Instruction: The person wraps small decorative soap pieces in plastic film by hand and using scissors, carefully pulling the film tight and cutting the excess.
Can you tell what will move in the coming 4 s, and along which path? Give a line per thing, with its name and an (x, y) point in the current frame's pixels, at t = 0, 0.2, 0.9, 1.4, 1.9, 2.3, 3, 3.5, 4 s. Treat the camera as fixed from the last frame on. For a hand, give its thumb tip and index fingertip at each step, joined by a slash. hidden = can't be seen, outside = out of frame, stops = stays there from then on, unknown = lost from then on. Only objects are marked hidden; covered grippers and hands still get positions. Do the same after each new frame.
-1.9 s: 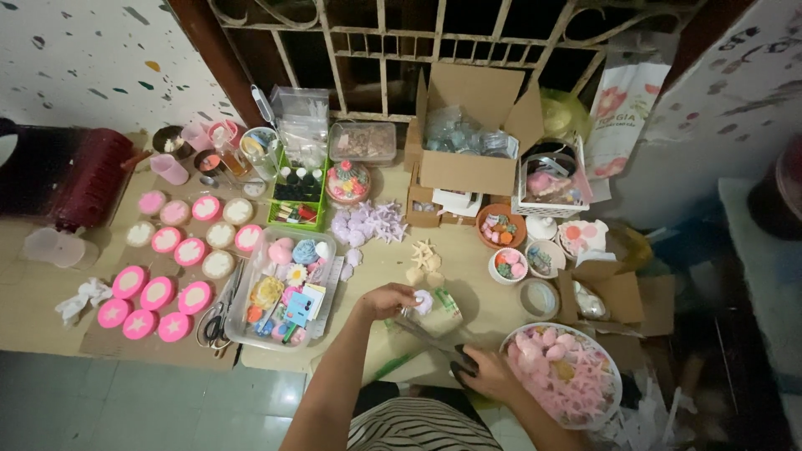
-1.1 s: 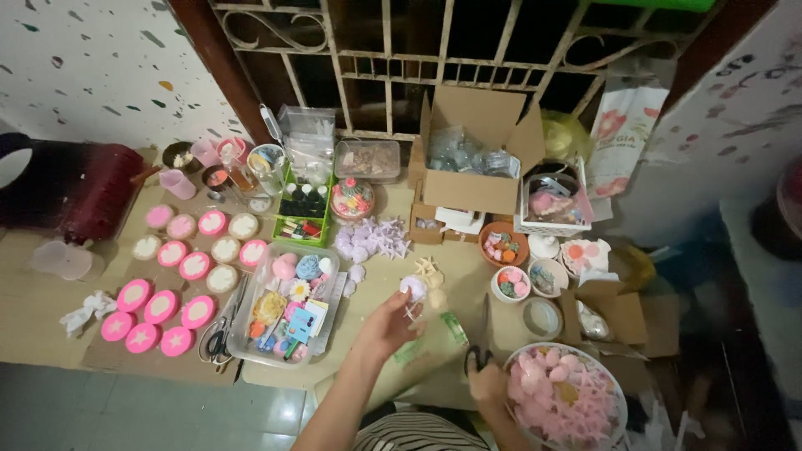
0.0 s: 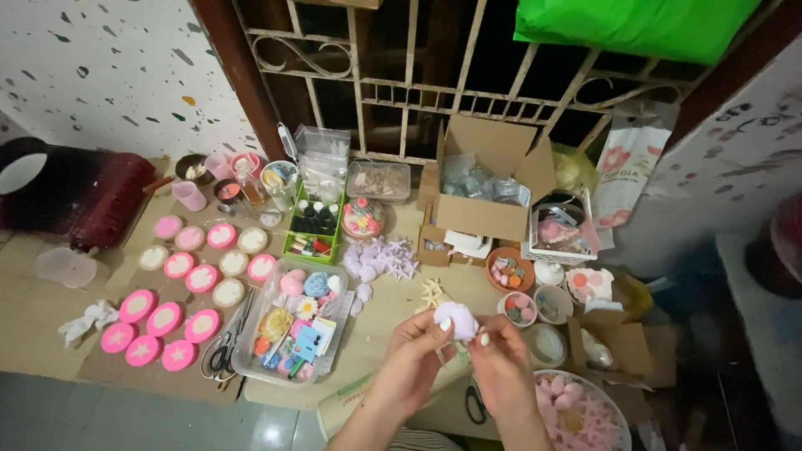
lavender shell-shaped soap: (456, 321) (461, 326) (469, 355) (462, 384) (456, 360) (461, 360) (470, 374) stops
left hand: (445, 325)/(455, 316) (449, 328)/(460, 321) (452, 346)/(465, 343) (449, 375)/(467, 373) (448, 359)/(456, 347) (452, 358)/(458, 345) (461, 373)/(475, 339) (466, 395)/(481, 381) (462, 388)/(471, 367)
right hand: (484, 336)/(483, 330) (493, 335)/(492, 329) (470, 366)/(484, 347) (469, 378)/(489, 369) (474, 386)/(483, 376) (493, 358)/(495, 359) (454, 377)/(452, 354) (491, 365)/(474, 356) (509, 396)/(503, 370)

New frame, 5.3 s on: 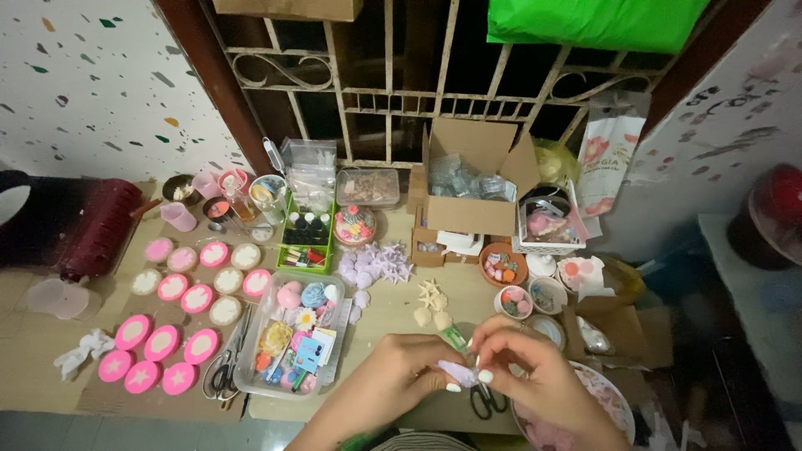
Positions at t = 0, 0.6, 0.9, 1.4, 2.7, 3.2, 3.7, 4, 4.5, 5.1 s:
lavender shell-shaped soap: (459, 373) (464, 366) (462, 369) (458, 346) (461, 331) (463, 340) (459, 355) (439, 329) stops
left hand: (452, 384)/(463, 365) (455, 377)/(460, 351) (455, 379)/(468, 362) (454, 359)/(460, 341) (463, 347)/(462, 327) (464, 357)/(460, 325) (459, 368)/(461, 348) (433, 343)/(432, 319) (428, 339)/(428, 317) (428, 337)/(430, 316)
right hand: (485, 376)/(482, 366) (473, 345)/(470, 352) (469, 347)/(456, 344) (470, 360)/(472, 339) (494, 324)/(493, 317) (475, 318)/(469, 316) (467, 328)/(458, 341) (481, 328)/(468, 326) (463, 346)/(464, 337) (449, 317)/(443, 319)

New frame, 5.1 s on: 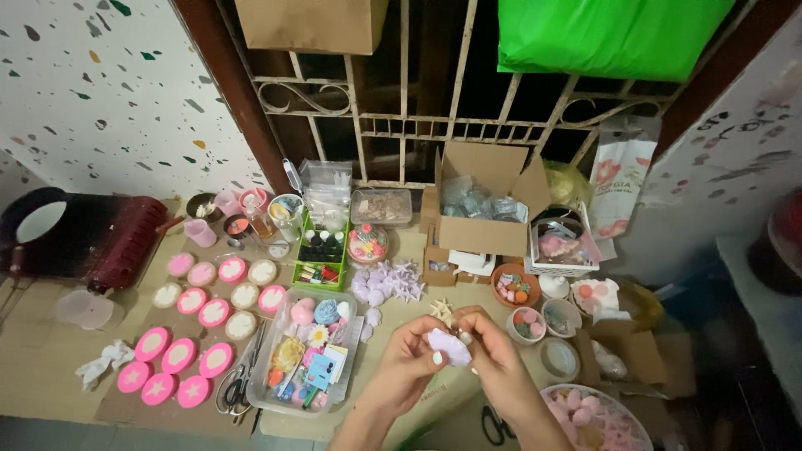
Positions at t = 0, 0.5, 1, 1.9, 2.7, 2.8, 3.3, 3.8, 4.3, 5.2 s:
lavender shell-shaped soap: (449, 347) (448, 353) (424, 371) (402, 299) hidden hidden hidden hidden hidden hidden
roll of plastic film with green print: (422, 408) (422, 408) (422, 408) (422, 408) (418, 424) (417, 417) (433, 398) (432, 397) (428, 389) (427, 386)
left hand: (443, 355)/(445, 334) (446, 358)/(446, 339) (419, 377)/(416, 365) (330, 442)/(328, 439) outside (349, 444)/(349, 437) (369, 426)/(366, 410) (370, 421)/(367, 409) (366, 411)/(352, 393) (358, 404)/(357, 396)
right hand: (464, 336)/(458, 338) (457, 361)/(446, 356) (443, 382)/(436, 381) (401, 303)/(400, 299) (489, 391)/(484, 393) (494, 399)/(487, 395) (501, 404)/(506, 387) (415, 408)/(410, 397) (412, 397)/(403, 390) (411, 389)/(401, 383)

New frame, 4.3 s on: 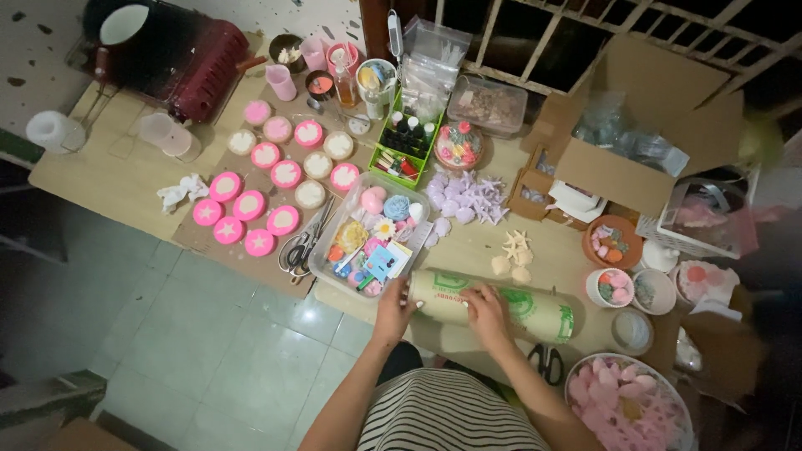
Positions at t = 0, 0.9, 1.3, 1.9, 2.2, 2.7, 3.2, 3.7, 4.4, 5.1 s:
large black-handled scissors: (548, 350) (548, 350) (548, 350) (548, 350) (548, 350) (548, 350) (548, 350) (548, 350) (548, 350) (547, 332)
roll of plastic film with green print: (491, 306) (492, 303) (491, 305) (491, 306) (490, 307) (491, 309) (491, 308) (491, 309) (480, 307) (480, 339)
left hand: (419, 302)/(409, 281) (414, 294)/(414, 286) (410, 301)/(405, 288) (412, 295)/(408, 276) (411, 292)/(411, 272) (418, 294)/(414, 270) (420, 294)/(414, 270) (420, 295)/(415, 270) (419, 292)/(419, 289) (425, 267)/(422, 268)
right hand: (470, 305)/(462, 296) (471, 297)/(462, 288) (458, 293)/(451, 282) (426, 284)/(423, 278) (420, 284)/(418, 270) (429, 284)/(421, 279) (431, 279)/(425, 277) (426, 287)/(423, 281) (520, 284)/(531, 280) (539, 331)/(527, 334)

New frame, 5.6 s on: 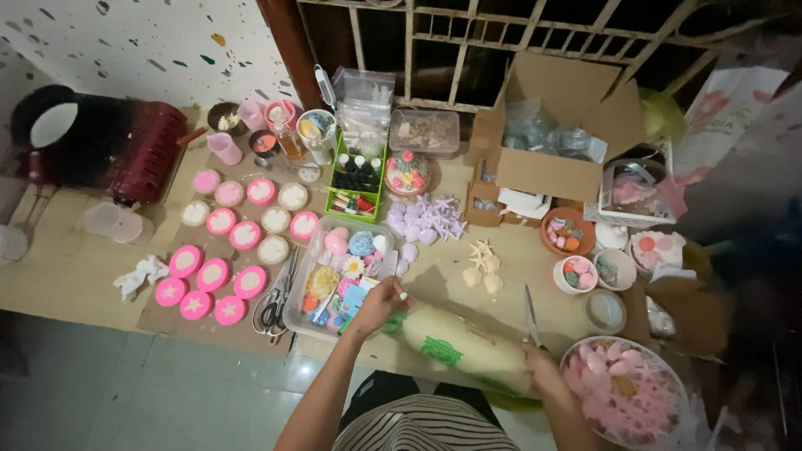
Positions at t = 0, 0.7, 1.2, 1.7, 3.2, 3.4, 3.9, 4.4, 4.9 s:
small lavender shell-shaped soap: (401, 266) (401, 266) (401, 266) (401, 266) (413, 264) (414, 273) (409, 289) (409, 293) (412, 296)
roll of plastic film with green print: (461, 347) (450, 341) (449, 335) (458, 332) stops
left hand: (403, 294)/(401, 295) (402, 295)/(400, 298) (400, 295)/(398, 294) (394, 312)/(392, 313) (394, 298)/(396, 294) (404, 286)/(406, 281) (407, 280)/(409, 278) (403, 273)/(408, 272) (411, 281)/(409, 276)
right hand: (525, 343)/(520, 350) (434, 312)/(429, 301) (441, 307)/(437, 302) (423, 276)/(422, 271) (417, 273)/(416, 262) (423, 283)/(418, 267) (424, 286)/(413, 288) (416, 306)/(407, 285) (412, 308)/(408, 280)

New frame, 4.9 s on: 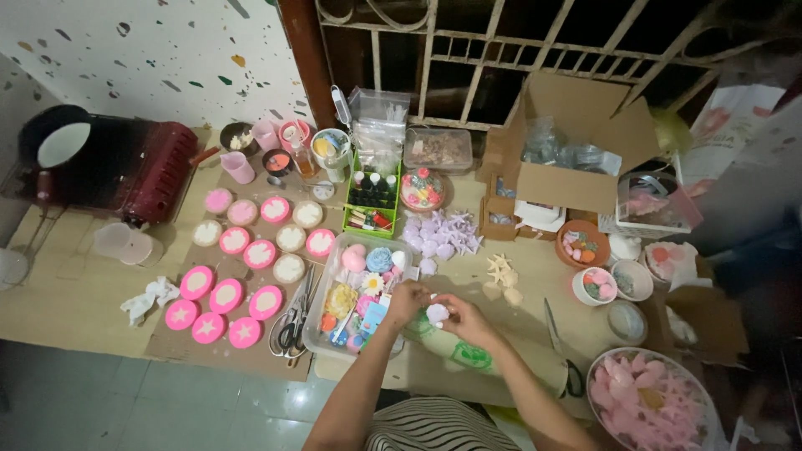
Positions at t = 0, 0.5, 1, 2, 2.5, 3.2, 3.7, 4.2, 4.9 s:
small lavender shell-shaped soap: (436, 313) (437, 314) (428, 316) (434, 313) (435, 308) (437, 303) stops
large black-handled scissors: (560, 355) (560, 355) (560, 355) (557, 353) (537, 427) (483, 375) (492, 340) (489, 347) (464, 341)
left hand: (431, 299)/(429, 294) (430, 327)/(439, 302) (429, 329)/(434, 309) (429, 325)/(435, 313) (429, 320)/(437, 307) (435, 318)/(437, 307) (436, 313)/(438, 304) stops
right hand: (438, 325)/(433, 298) (438, 323)/(433, 309) (431, 327)/(431, 317) (559, 394)/(571, 373) outside (519, 382)/(485, 424) (502, 353)/(485, 376) (511, 375)/(519, 346) (479, 365)/(488, 340)

